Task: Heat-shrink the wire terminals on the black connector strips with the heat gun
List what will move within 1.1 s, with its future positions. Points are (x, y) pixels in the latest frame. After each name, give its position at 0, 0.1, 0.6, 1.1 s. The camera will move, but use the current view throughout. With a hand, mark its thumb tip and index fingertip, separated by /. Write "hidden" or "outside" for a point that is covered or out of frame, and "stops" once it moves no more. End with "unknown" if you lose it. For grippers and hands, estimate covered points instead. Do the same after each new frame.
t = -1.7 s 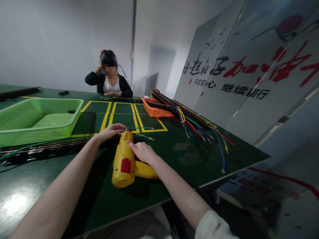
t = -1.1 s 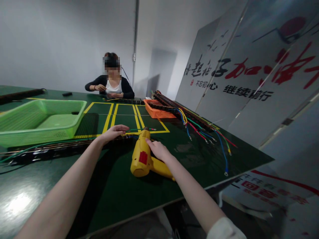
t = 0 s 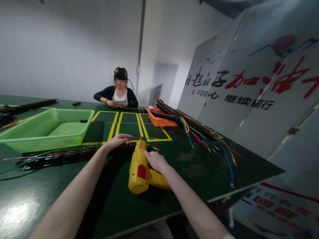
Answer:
yellow heat gun: (141, 169) (139, 171) (134, 173) (135, 170)

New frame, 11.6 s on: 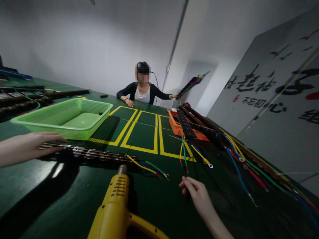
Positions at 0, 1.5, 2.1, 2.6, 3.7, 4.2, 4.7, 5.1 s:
yellow heat gun: (114, 211) (114, 211) (110, 215) (112, 214) (116, 201) (116, 202) outside outside
black connector strip with short colored wires: (90, 156) (77, 153) (84, 154) (83, 154) (92, 152) (95, 151) (78, 157) (67, 157)
left hand: (63, 147)/(67, 144) (135, 151)/(134, 150) (145, 164)/(149, 166) (148, 161)/(151, 163) (148, 159)/(152, 162) (146, 159)/(152, 163) (135, 157)/(139, 159) (129, 156)/(134, 157)
right hand: (182, 176)/(179, 187) (157, 186)/(154, 174) outside/(129, 212) outside/(130, 213) (138, 231)/(132, 217) (136, 217)/(135, 195) (119, 207)/(126, 198) (115, 212)/(123, 207)

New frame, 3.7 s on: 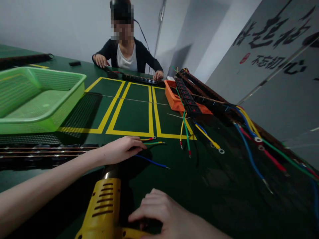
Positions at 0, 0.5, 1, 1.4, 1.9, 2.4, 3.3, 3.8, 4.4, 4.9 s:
yellow heat gun: (104, 212) (103, 215) outside outside outside outside outside (196, 235) (137, 226) outside
black connector strip with short colored wires: (55, 156) (59, 154) (27, 169) (13, 170) (21, 165) (25, 161) (27, 158) (32, 155) stops
left hand: (142, 148)/(148, 150) (140, 149)/(148, 153) (123, 151)/(131, 151) (115, 150)/(123, 148) (118, 149)/(126, 148) (117, 148)/(129, 148) (123, 155)/(129, 150) stops
right hand: outside/(128, 224) (131, 234)/(130, 196) (102, 238)/(117, 204) outside/(115, 217) unknown

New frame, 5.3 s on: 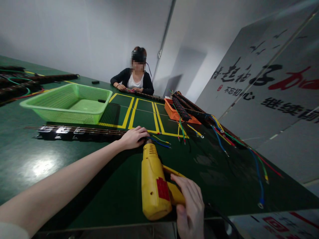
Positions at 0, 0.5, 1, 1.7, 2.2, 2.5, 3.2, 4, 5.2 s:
yellow heat gun: (156, 183) (160, 180) (179, 184) (183, 186) (158, 176) (155, 176) (172, 178) (186, 182) (157, 177)
right hand: (175, 200)/(170, 177) (159, 198)/(167, 168) (184, 204)/(185, 173) (210, 189)/(203, 188) (183, 181)/(180, 184) (181, 180)/(178, 184) (197, 181)/(196, 182) (211, 187)/(207, 187) (181, 183)/(178, 185)

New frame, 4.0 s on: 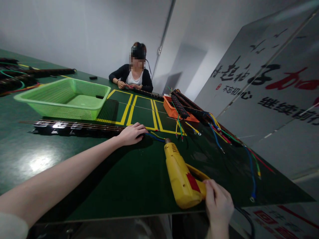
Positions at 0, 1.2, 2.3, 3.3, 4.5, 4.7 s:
yellow heat gun: (182, 177) (154, 173) (189, 182) (153, 171) (184, 177) (184, 177)
right hand: (207, 182)/(203, 182) (178, 178)/(175, 180) (215, 186)/(209, 185) (176, 177)/(172, 179) (209, 179)/(202, 180) (208, 180)/(201, 180)

